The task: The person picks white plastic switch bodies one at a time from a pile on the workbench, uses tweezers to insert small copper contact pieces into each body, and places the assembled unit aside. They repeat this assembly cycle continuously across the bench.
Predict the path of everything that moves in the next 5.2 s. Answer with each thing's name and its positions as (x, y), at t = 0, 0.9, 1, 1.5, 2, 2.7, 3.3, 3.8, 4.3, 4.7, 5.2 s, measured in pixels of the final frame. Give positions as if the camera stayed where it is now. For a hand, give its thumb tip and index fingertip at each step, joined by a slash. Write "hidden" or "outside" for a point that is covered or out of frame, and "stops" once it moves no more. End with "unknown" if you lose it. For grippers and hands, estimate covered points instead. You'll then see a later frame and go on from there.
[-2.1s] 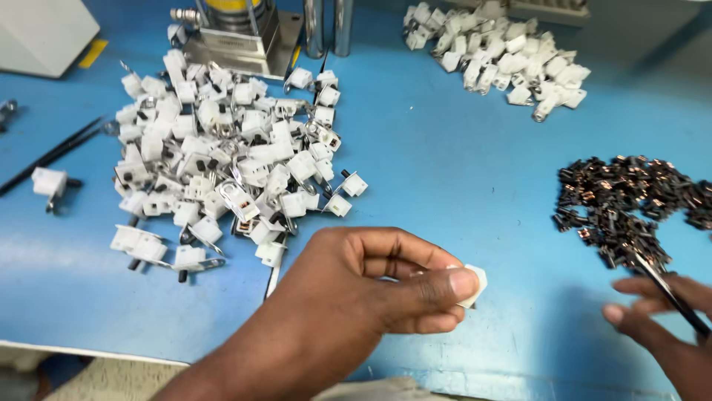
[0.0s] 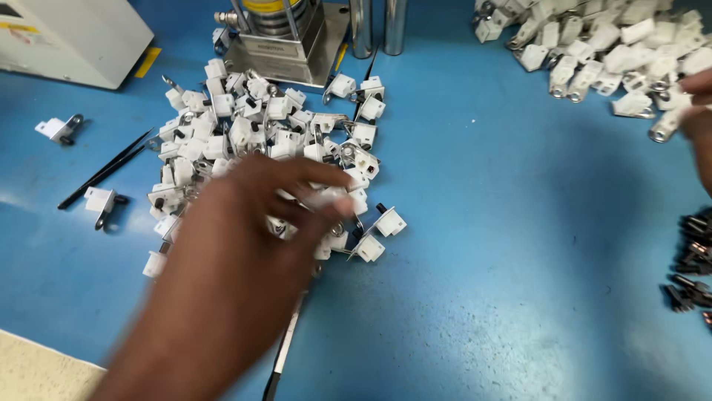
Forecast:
black metal tweezers: hidden outside outside outside (658, 363) outside outside outside (701, 361) (684, 347) (671, 352)
white plastic switch body: (669, 123) (508, 333) (512, 334) (523, 314) (506, 312) (527, 330) (528, 331) (520, 323) (514, 322) (510, 314) (507, 315)
black plunger with copper contact: hidden (665, 270) (658, 275) hidden hidden (552, 374) (552, 375) (546, 359) (535, 353) (527, 342) (523, 348)
left hand: (359, 213)/(349, 190) outside/(505, 388) outside/(508, 394) outside outside/(518, 400) outside/(516, 357) outside/(512, 345) outside/(513, 337) outside/(501, 330) (519, 394)/(495, 323) (522, 399)/(491, 327)

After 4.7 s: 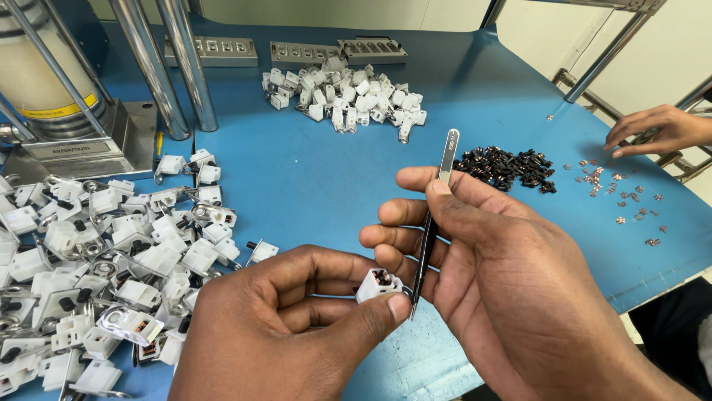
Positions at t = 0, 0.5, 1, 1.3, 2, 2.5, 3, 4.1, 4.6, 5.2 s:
black metal tweezers: (433, 223) (429, 227) (440, 220) (435, 226) (442, 234) (438, 237) (446, 243) (445, 250) (445, 250) (537, 176)
white plastic switch body: (379, 286) (378, 291) (389, 276) (384, 288) (394, 298) (394, 303) (404, 309) (401, 318) stops
black plunger with copper contact: (383, 277) (381, 281) (393, 267) (387, 278) (393, 289) (392, 293) (400, 298) (398, 305) stops
left hand: (391, 308)/(363, 282) (392, 308)/(361, 285) (409, 299)/(379, 274) (399, 306)/(371, 284) (404, 319)/(375, 295) (404, 322)/(376, 302) (418, 325)/(385, 301) (418, 336)/(389, 308) (415, 337)/(386, 307) (420, 329)/(383, 312)
right hand: (448, 182)/(405, 185) (444, 190)/(403, 189) (453, 182)/(410, 181) (450, 188)/(413, 188) (456, 194)/(413, 197) (452, 198)/(414, 201) (458, 198)/(412, 203) (459, 209)/(421, 210) (461, 214)/(416, 213) (528, 139)/(495, 118)

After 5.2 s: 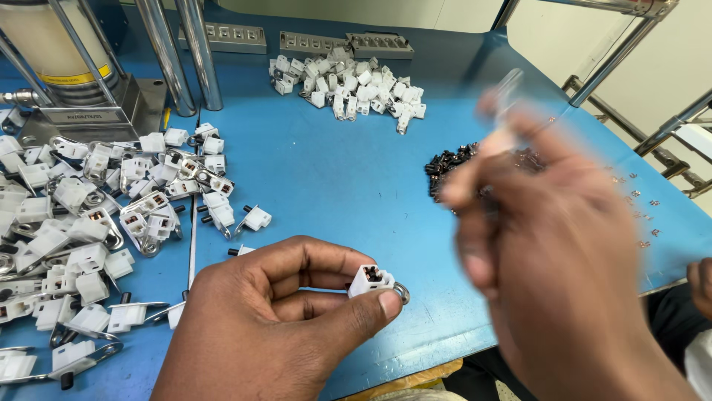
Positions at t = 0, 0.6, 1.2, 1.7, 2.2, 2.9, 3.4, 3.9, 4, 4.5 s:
black metal tweezers: (497, 150) (450, 180) (454, 145) (434, 167) (410, 134) (423, 114) (457, 194) (435, 203) (430, 205) (401, 216)
white plastic switch body: (372, 282) (370, 279) (364, 237) (362, 240) (359, 196) (198, 240) stops
white plastic switch body: (403, 120) (403, 120) hidden hidden hidden (405, 129) (347, 232) (327, 242) (329, 250) (360, 275)
black plunger with copper contact: (373, 274) (373, 271) (375, 222) (376, 234) hidden hidden hidden hidden hidden hidden
left hand: (388, 296)/(359, 282) (389, 297)/(359, 279) (394, 251)/(375, 242) (392, 245)/(377, 235) (387, 210)/(375, 203) (226, 216)/(205, 219) (371, 209)/(363, 224) (349, 239)/(344, 234) (348, 258)/(344, 245) (379, 287)/(369, 281)
right hand: (488, 113)/(463, 95) (456, 160)/(424, 153) (505, 94)/(448, 94) (444, 111)/(407, 126) (405, 72)/(368, 102) (408, 131)/(424, 138) (436, 219)/(428, 209) (441, 186)/(429, 180) (437, 189)/(429, 183) (392, 241)/(388, 227)

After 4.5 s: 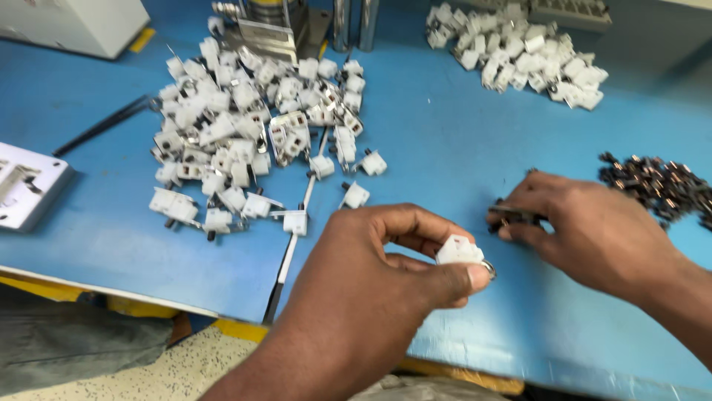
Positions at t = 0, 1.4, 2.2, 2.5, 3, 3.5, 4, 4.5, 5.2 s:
black metal tweezers: (521, 213) (573, 141) hidden hidden (574, 151) (626, 120) (567, 131) (562, 59) (502, 75)
white plastic switch body: (461, 254) (439, 234) (391, 182) (308, 165) hidden hidden hidden hidden hidden
white plastic switch body: hidden hidden (503, 72) (487, 74) (465, 207) (480, 171) (464, 169) (470, 166) (300, 144)
white plastic switch body: hidden hidden hidden hidden (503, 69) (503, 69) (503, 69) (507, 81) (510, 89)
black plunger with copper contact: (494, 227) (442, 230) hidden hidden hidden hidden hidden hidden hidden
black plunger with copper contact: hidden hidden hidden hidden (532, 200) (522, 130) (504, 140) (475, 157) hidden
left hand: (481, 273)/(467, 264) (441, 271)/(434, 247) (413, 183)/(402, 189) (337, 162)/(318, 140) (503, 203)/(490, 214) (517, 183)/(501, 180) (488, 189)/(479, 175) (500, 180)/(479, 183) (338, 146)/(310, 136)
right hand: (500, 234)/(500, 219) (637, 59)/(622, 41) (549, 64)/(544, 61) (488, 82)/(506, 81) (532, 186)/(540, 179) (531, 149)/(522, 149) (508, 161)/(496, 157) outside (506, 91)/(499, 70)

